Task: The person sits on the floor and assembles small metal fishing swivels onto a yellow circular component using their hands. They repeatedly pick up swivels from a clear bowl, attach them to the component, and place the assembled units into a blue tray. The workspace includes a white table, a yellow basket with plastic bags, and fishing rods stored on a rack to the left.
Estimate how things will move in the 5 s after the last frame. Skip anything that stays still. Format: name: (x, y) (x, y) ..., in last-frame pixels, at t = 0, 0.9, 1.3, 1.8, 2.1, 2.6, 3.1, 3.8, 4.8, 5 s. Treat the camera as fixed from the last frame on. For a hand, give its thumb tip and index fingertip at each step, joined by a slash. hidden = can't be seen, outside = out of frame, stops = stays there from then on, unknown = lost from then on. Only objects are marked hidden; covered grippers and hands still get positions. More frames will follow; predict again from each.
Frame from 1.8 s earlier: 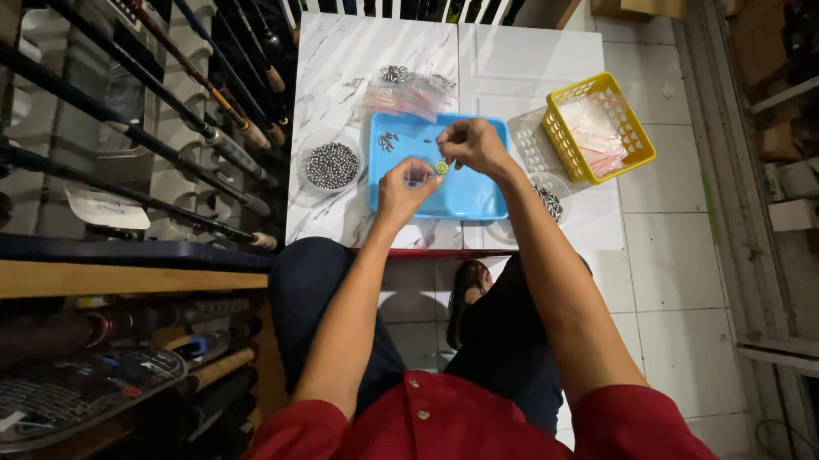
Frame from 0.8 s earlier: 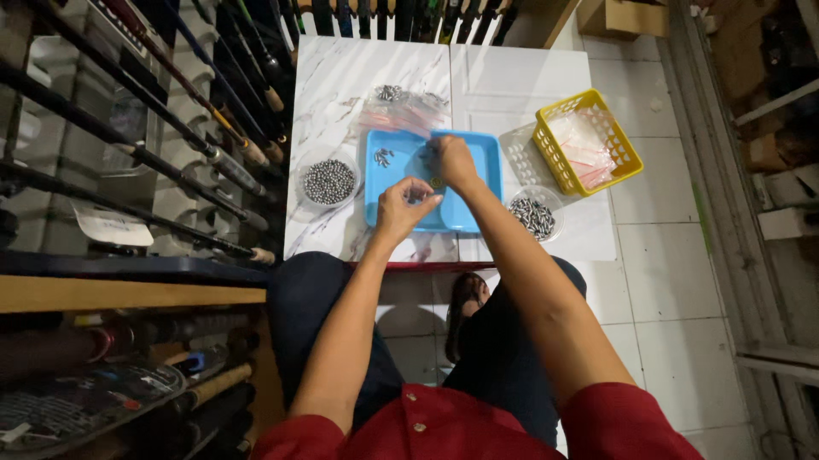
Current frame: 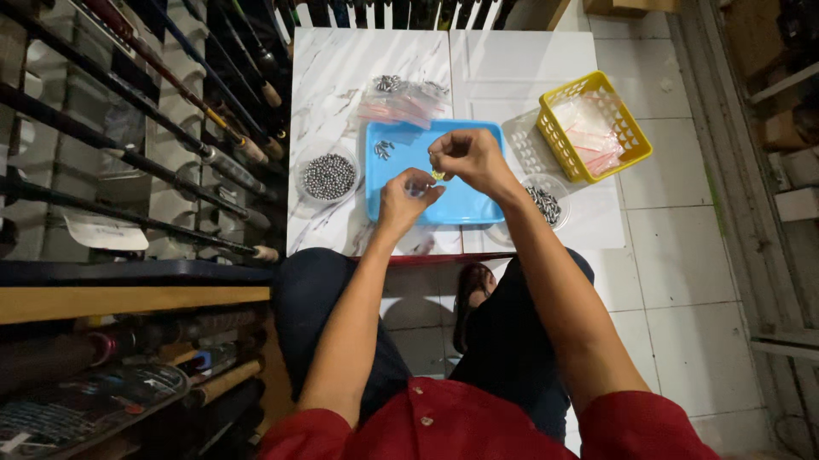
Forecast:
small clear zip bag: (418, 189) (434, 194) (431, 189) (435, 191) (436, 196) (432, 195) (431, 198) (431, 192) (483, 86) (455, 65)
left hand: (442, 190)/(433, 183) (438, 189)/(438, 183) (436, 185)/(437, 182) (438, 184)/(440, 184) (438, 182)/(439, 181) (427, 177)/(427, 179) (434, 183)/(433, 184) (426, 180)/(427, 179) stops
right hand: (432, 163)/(431, 154) (448, 184)/(445, 181) (536, 201)/(531, 200) (502, 167)/(499, 162) (452, 187)/(453, 186) (450, 188)/(450, 189) (436, 190)/(444, 191) (443, 194)/(445, 182) (488, 70)/(479, 73) (457, 49)/(458, 51)

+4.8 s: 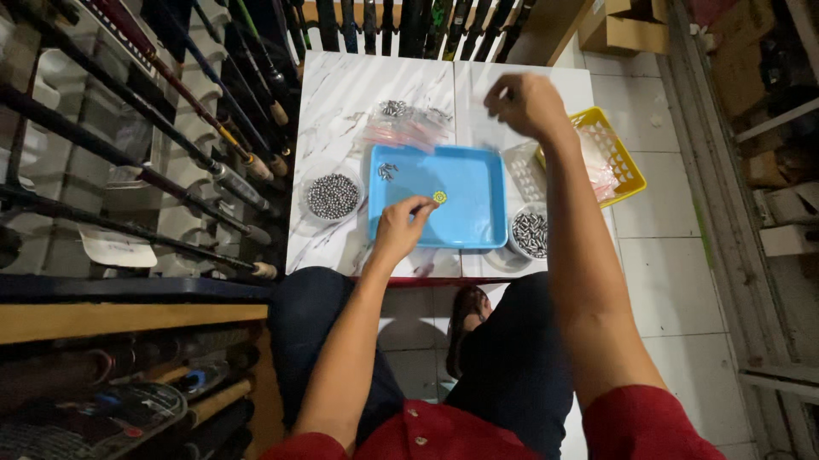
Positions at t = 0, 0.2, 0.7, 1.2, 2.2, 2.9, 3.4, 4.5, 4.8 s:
small clear zip bag: (491, 118) (465, 96) hidden hidden hidden hidden hidden hidden hidden
small clear zip bag: hidden hidden hidden hidden (624, 169) (646, 157) (439, 204) (436, 212) (428, 212)
left hand: (429, 208)/(437, 205) (432, 209)/(439, 207) (442, 223)/(447, 215) (440, 225)/(445, 216) (440, 220)/(447, 212) (444, 220)/(451, 212) (458, 226)/(444, 190) (434, 220)/(436, 198) (432, 221)/(432, 195)
right hand: (497, 103)/(489, 105) (467, 81)/(468, 83) (520, 126)/(518, 113) (592, 161)/(607, 154) (634, 154)/(631, 155) (642, 148)/(671, 129) (448, 204)/(447, 181) (432, 201)/(445, 213) (429, 212)/(442, 216)

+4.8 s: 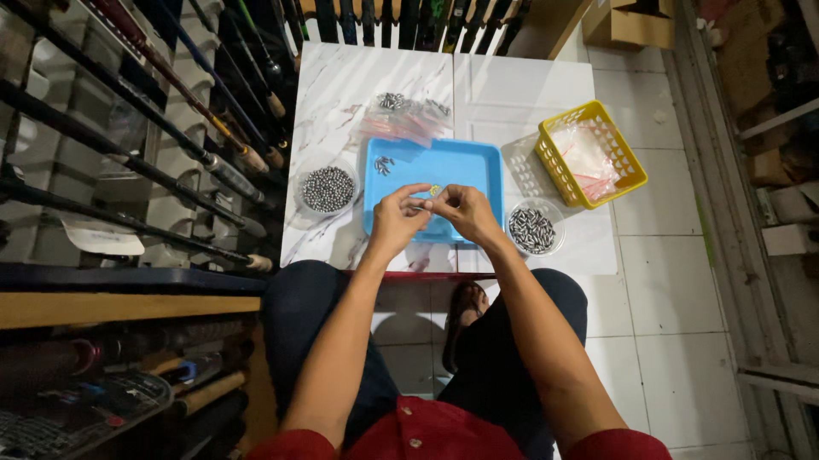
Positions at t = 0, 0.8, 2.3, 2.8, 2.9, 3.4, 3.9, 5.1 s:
small clear zip bag: (425, 204) (430, 229) (442, 235) (442, 228) (438, 224) (435, 229) (430, 229) (439, 265)
left hand: (428, 214)/(429, 187) (445, 253)/(430, 239) (443, 247)/(444, 236) (455, 239)/(456, 230) (453, 231)/(458, 221) (437, 237)/(450, 221) (433, 239)/(446, 222) (450, 276)/(440, 267)
right hand: (425, 205)/(438, 209) (428, 214)/(432, 214) (567, 228)/(561, 214) (551, 226)/(551, 219) (550, 217)/(547, 207) (433, 235)/(437, 229) (428, 236)/(429, 228) (382, 178)/(380, 167)

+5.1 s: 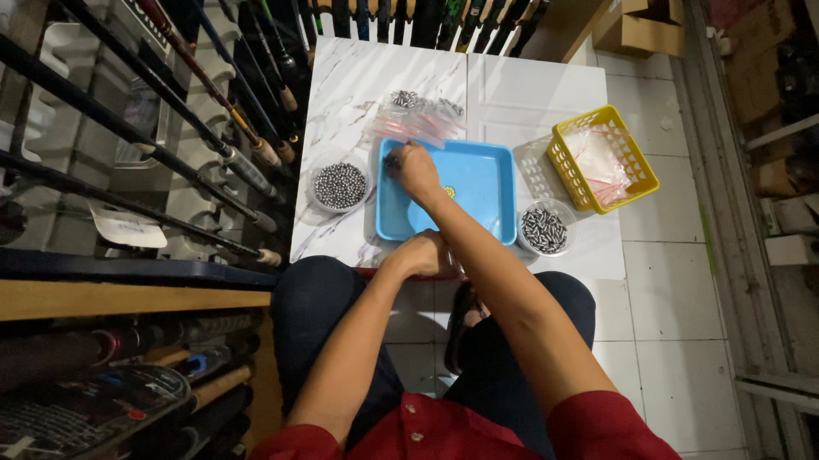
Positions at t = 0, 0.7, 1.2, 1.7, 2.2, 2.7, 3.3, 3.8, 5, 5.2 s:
small clear zip bag: (450, 259) (448, 252) (438, 214) (437, 215) (452, 229) (448, 226) (422, 199) (422, 204) (411, 193) (412, 194)
small bunch of metal sinkers: (393, 161) (412, 168) (412, 181) (412, 181) (412, 181) (417, 179) hidden hidden hidden hidden
left hand: (462, 270)/(450, 261) (457, 269)/(455, 265) (462, 226)/(453, 219) (461, 225)/(450, 216) (471, 250)/(467, 239) (473, 246)/(466, 237) (445, 204)/(437, 197) (437, 208)/(431, 196) (438, 194)/(428, 190) (436, 195)/(428, 191)
right hand: (391, 172)/(390, 161) (408, 171)/(409, 168) (454, 199)/(445, 188) (444, 211)/(442, 206) (441, 186)/(436, 174) (420, 184)/(416, 175) (438, 181)/(437, 173) (423, 205)/(418, 199) (427, 188)/(423, 192) (444, 185)/(441, 186)

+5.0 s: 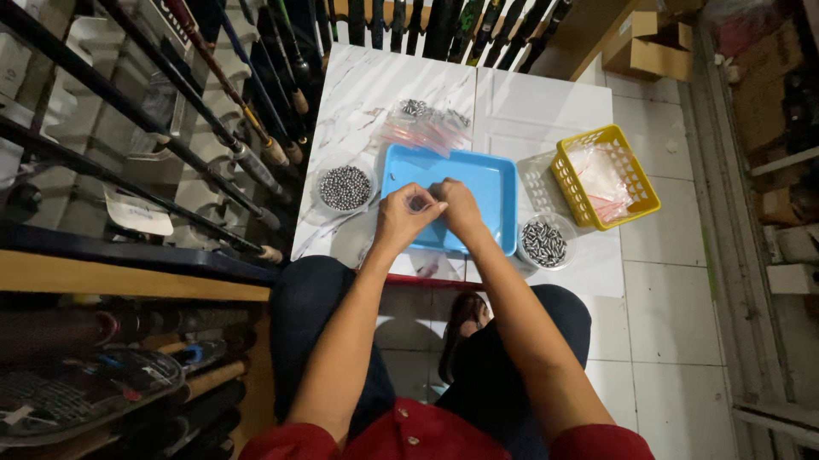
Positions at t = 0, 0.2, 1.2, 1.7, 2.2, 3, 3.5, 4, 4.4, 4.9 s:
small clear zip bag: (417, 203) (418, 204) (419, 205) (417, 206) (418, 205) (417, 205) (418, 205) (422, 210) (420, 207) (437, 230)
left hand: (443, 205)/(434, 201) (441, 206)/(434, 202) (442, 207)/(434, 204) (440, 207)/(433, 203) (442, 208)/(434, 205) (442, 209)/(433, 206) (442, 209)/(434, 205) (446, 216)/(437, 211) (446, 213)/(438, 208) (458, 247)/(451, 238)
right hand: (433, 199)/(429, 202) (450, 197)/(447, 198) (452, 212)/(452, 207) (457, 219)/(451, 207) (453, 213)/(450, 208) (450, 215)/(451, 207) (453, 220)/(450, 212) (454, 199)/(450, 188) (454, 194)/(448, 186) (439, 211)/(437, 205)

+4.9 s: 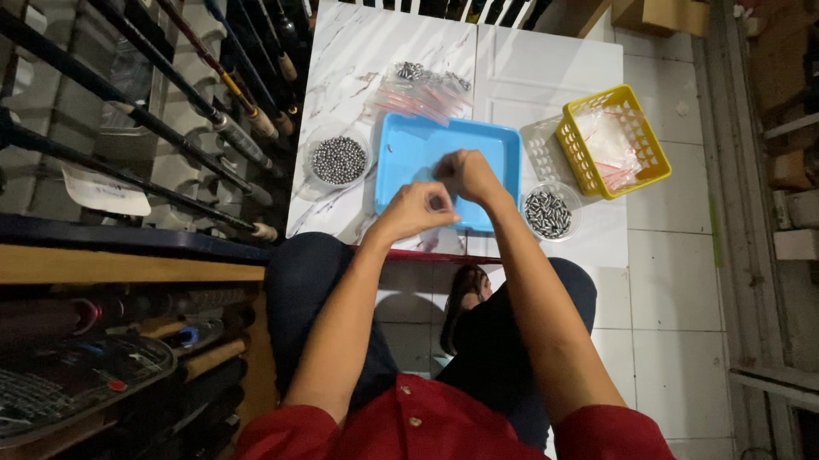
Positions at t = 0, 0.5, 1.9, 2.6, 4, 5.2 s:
small clear zip bag: (436, 203) (441, 212) (423, 190) (438, 179) (438, 188) hidden
left hand: (458, 220)/(451, 211) (461, 235)/(448, 229) (443, 201)/(433, 191) (439, 167)/(443, 163) (446, 180)/(441, 177) (458, 223)/(461, 218)
right hand: (439, 182)/(437, 176) (391, 148)/(388, 138) (433, 194)/(428, 188) (455, 166)/(459, 166) (450, 179)/(453, 176) (525, 134)/(526, 126)

